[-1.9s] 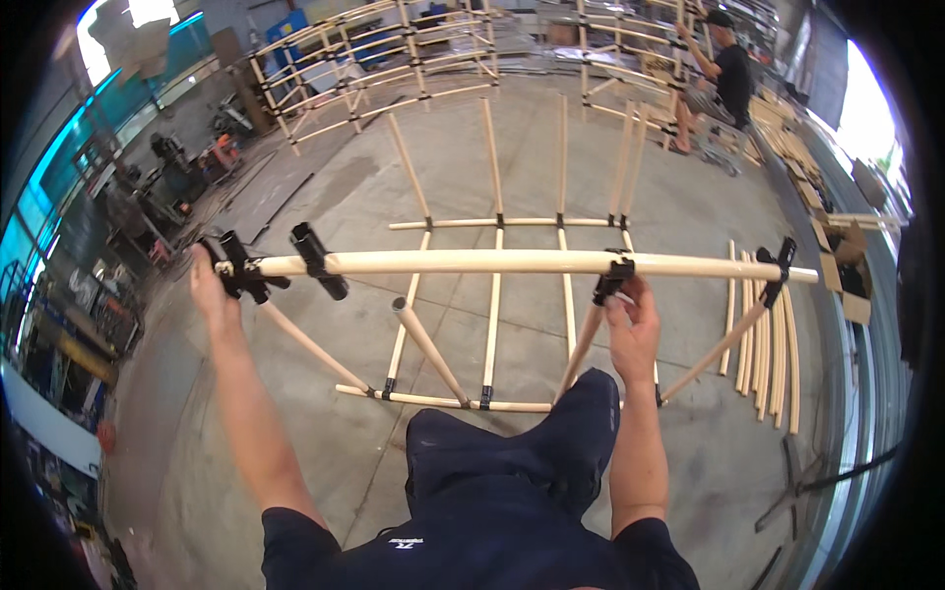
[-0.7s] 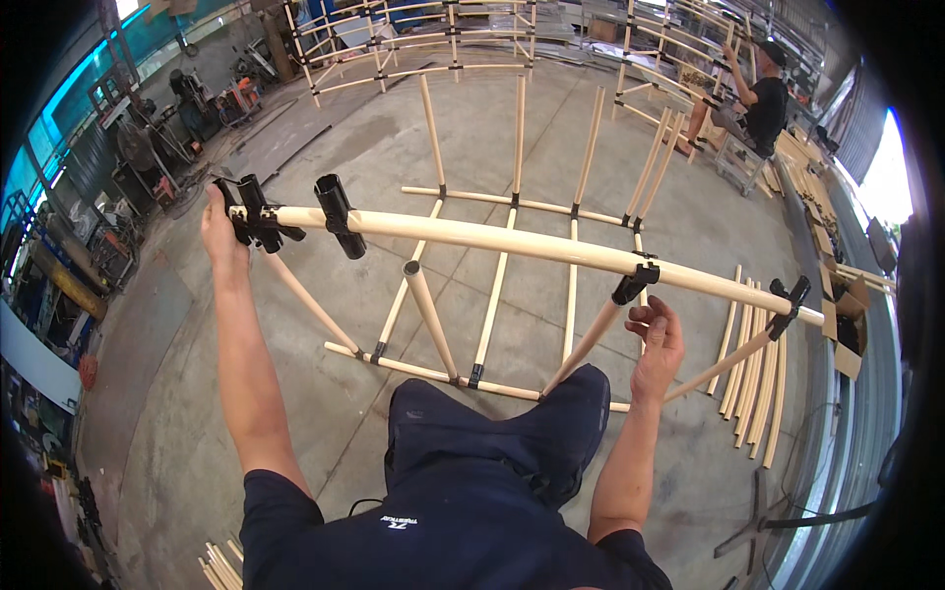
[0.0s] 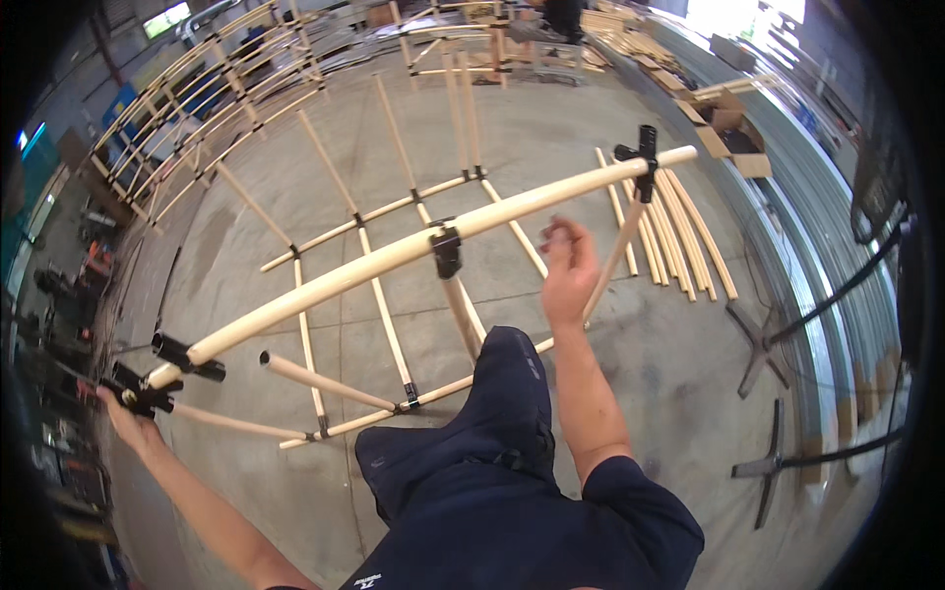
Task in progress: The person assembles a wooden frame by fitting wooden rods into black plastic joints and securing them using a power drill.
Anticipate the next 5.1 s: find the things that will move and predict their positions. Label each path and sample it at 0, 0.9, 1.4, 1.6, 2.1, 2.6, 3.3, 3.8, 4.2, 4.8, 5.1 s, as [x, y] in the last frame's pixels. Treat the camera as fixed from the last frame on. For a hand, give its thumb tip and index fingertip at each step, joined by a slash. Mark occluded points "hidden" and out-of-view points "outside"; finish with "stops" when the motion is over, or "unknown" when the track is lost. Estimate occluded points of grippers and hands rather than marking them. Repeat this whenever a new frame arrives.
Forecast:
long wooden pole with black joints: [399, 254] [413, 250] [377, 257] [374, 239] [396, 243] [350, 284] [348, 296] [337, 287] [385, 252] [335, 289] [360, 289]
left hand: [99, 388]/[111, 376] [97, 379]/[109, 365] [127, 400]/[125, 404] [229, 393]/[240, 382] [244, 295]/[262, 284] [188, 345]/[204, 328] [206, 364]/[220, 348] [216, 355]/[225, 344] [177, 426]/[184, 414] [152, 384]/[169, 380] [150, 406]/[149, 387]
right hand: [557, 231]/[553, 223] [625, 184]/[628, 187] [649, 180]/[647, 183] [656, 181]/[656, 193] [657, 182]/[655, 186] [669, 182]/[666, 187] [653, 174]/[649, 182] [651, 169]/[650, 174] [654, 165]/[652, 169] [666, 182]/[665, 185] [642, 180]/[642, 185]

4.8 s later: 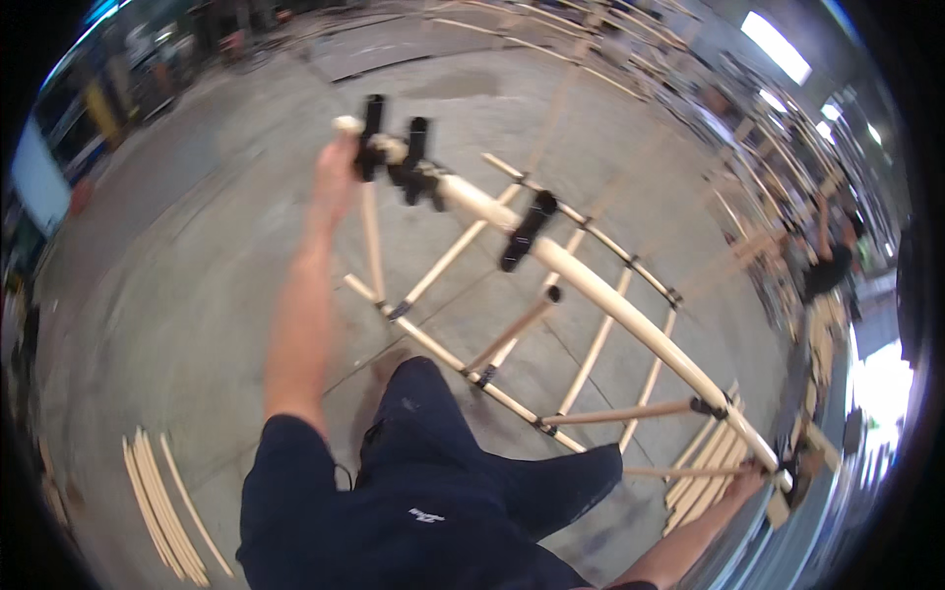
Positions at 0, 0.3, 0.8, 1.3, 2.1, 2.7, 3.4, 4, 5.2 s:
wooden rod frame with black joints: [554, 324] [570, 319] [573, 322] [573, 325] [583, 318] [576, 295] [538, 219] [461, 139] [351, 125]
long wooden pole with black joints: [591, 288] [622, 323] [621, 323] [617, 326] [613, 363] [545, 292] [361, 130] [279, 25] [207, 45]
left hand: [343, 132]/[361, 150] [317, 145]/[330, 128] [341, 145]/[332, 123] [342, 149]/[343, 136] [313, 165]/[321, 154] [283, 178]/[285, 175] [265, 192]/[265, 192] [248, 131]/[258, 119] [218, 106]/[227, 102]
right hand: [760, 455]/[757, 456] [757, 441]/[753, 442] [758, 447]/[753, 447] [759, 446]/[755, 442] [758, 446]/[756, 453] [814, 398]/[811, 413] unknown

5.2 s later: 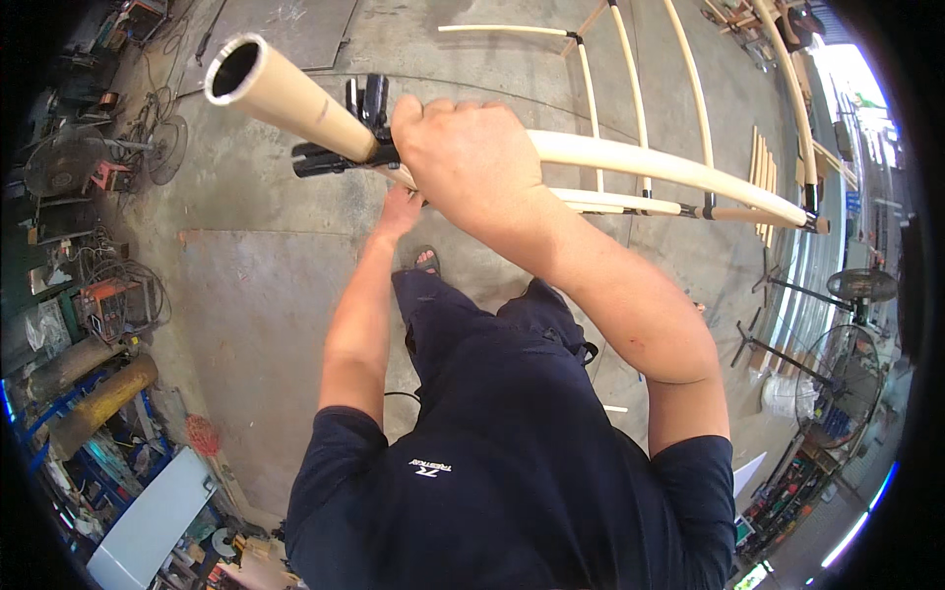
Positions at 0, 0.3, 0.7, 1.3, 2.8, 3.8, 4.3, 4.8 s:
wooden rod frame with black joints: [642, 147] [611, 134] [590, 123] [596, 129] [546, 144] [581, 110] [571, 136] [570, 128]
long wooden pole with black joints: [376, 156] [371, 170] [348, 186] [314, 188] [315, 211] [282, 213] [357, 221] [367, 229]
left hand: [426, 190]/[422, 176] [414, 193]/[409, 179] [400, 203]/[392, 193] [238, 169]/[293, 154] [254, 195]/[317, 124] [321, 141]/[357, 168] [358, 178]/[368, 193] [365, 164]/[397, 192]
right hand: [432, 141]/[438, 130] [386, 160]/[392, 149] [357, 186]/[360, 175] [360, 177]/[363, 168] [650, 172]/[690, 211] [239, 216]/[327, 102] [619, 188]/[626, 196] [362, 260]/[443, 255]

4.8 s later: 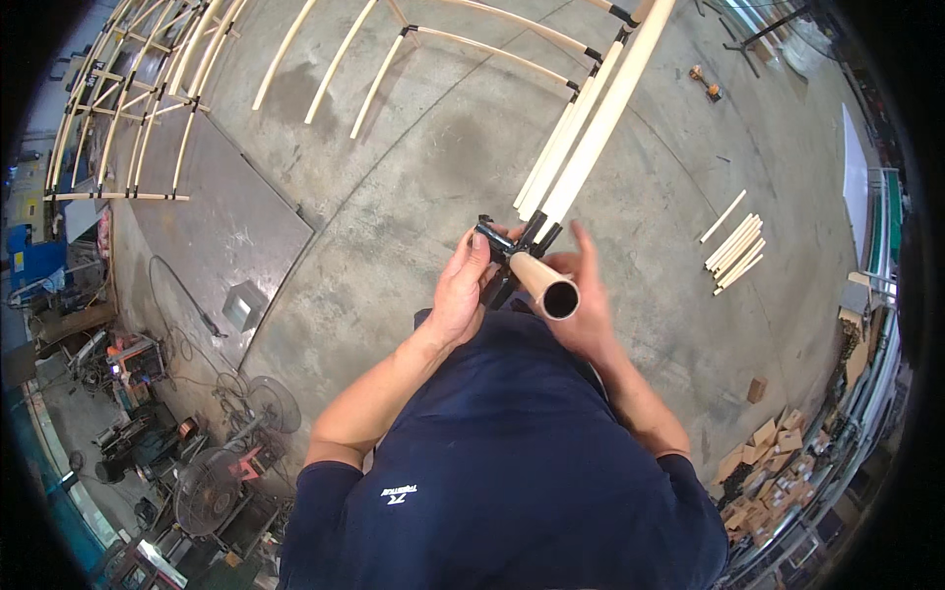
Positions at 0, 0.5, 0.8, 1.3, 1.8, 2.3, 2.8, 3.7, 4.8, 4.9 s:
wooden rod frame with black joints: [539, 88] [524, 97] [522, 132] [511, 138] [512, 108] [510, 66] [525, 43] [512, 42] [501, 62] [504, 54]
long wooden pole with black joints: [520, 265] [513, 259] [514, 266] [523, 272] [522, 247] [512, 234] [527, 217] [538, 171] stops
left hand: [476, 235]/[504, 230] [517, 275]/[523, 247] [531, 294]/[539, 273] [533, 307]/[545, 284] [534, 295]/[556, 268] [551, 297]/[562, 277] [559, 268]/[564, 252] [606, 221]/[607, 202] [611, 204]/[616, 196] [612, 198]/[618, 189]
right hand: [537, 284]/[570, 228] [500, 288]/[538, 226] [500, 319]/[546, 253] [514, 312]/[536, 281] [524, 293]/[559, 262] [625, 165]/[608, 165] [629, 118]/[612, 122] [649, 69]/[632, 89] [648, 64]/[631, 84] [648, 59]/[631, 78]

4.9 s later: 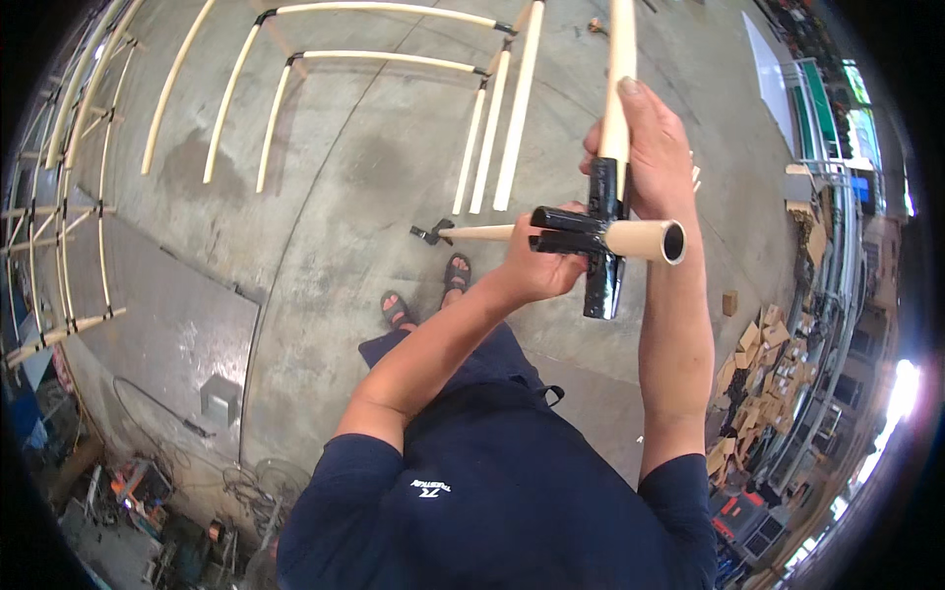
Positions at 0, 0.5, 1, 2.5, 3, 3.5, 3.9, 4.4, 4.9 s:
wooden rod frame with black joints: [443, 96] [485, 46] [519, 24] [535, 34] [523, 11] outside outside outside outside
long wooden pole with black joints: [517, 233] [526, 216] [562, 208] [511, 212] [534, 192] [507, 200] [557, 84] outside outside
left hand: [602, 251]/[601, 232] [589, 221]/[597, 203] [578, 211]/[538, 152] [479, 242]/[446, 202] [542, 291]/[462, 228] [538, 326]/[464, 275] [648, 152]/[533, 137] outside outside
right hand: [627, 83]/[604, 104] [631, 60]/[602, 74] [621, 72]/[578, 78] [575, 126]/[565, 82] outside outside outside outside outside

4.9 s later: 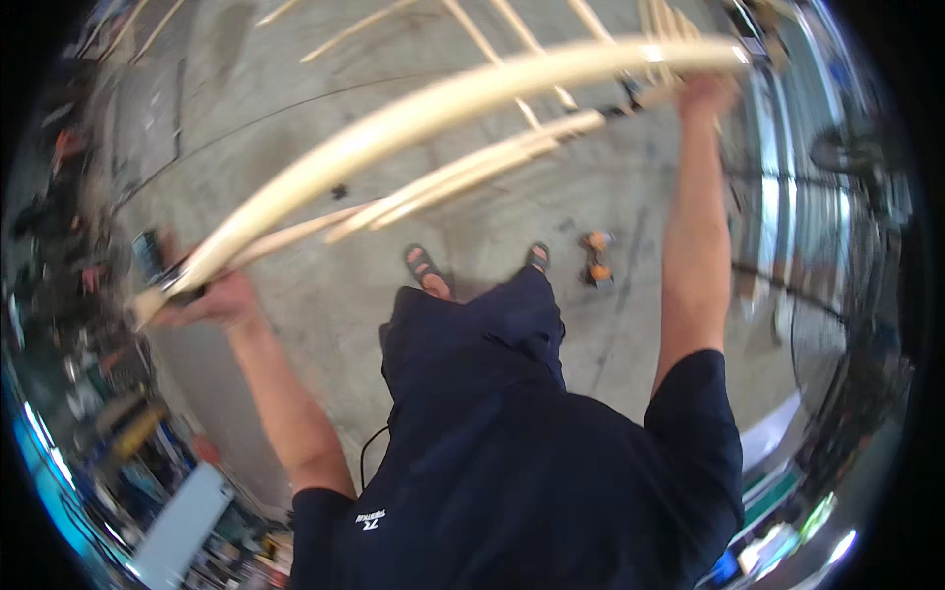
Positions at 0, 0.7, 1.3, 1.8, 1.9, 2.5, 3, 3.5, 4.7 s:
wooden rod frame with black joints: [472, 118] [504, 90] [425, 96] [407, 93] [378, 119] [246, 171] [273, 137] [346, 168] [419, 150]
long wooden pole with black joints: [281, 239] [280, 270] [235, 301] [247, 287] [248, 293] [201, 292] [194, 306] [240, 294] [286, 281]
orange and black power drill: [596, 258] [596, 258] [596, 258] [596, 258] [596, 258] [596, 258] [596, 258] hidden [548, 255]
left hand: [159, 333]/[152, 245] [175, 350]/[174, 259] [197, 323]/[240, 205] [197, 318]/[238, 222] [202, 315]/[236, 238] [210, 321]/[184, 245] [199, 321]/[179, 261] [178, 332]/[170, 265] [92, 383]/[115, 366]
right hand: [716, 63]/[706, 48] [737, 59]/[777, 33] [748, 56]/[738, 31] [345, 257]/[252, 196] [261, 301]/[196, 254] [260, 279]/[218, 243] [309, 208]/[314, 196] [319, 278]/[307, 251] [545, 253]/[554, 244]

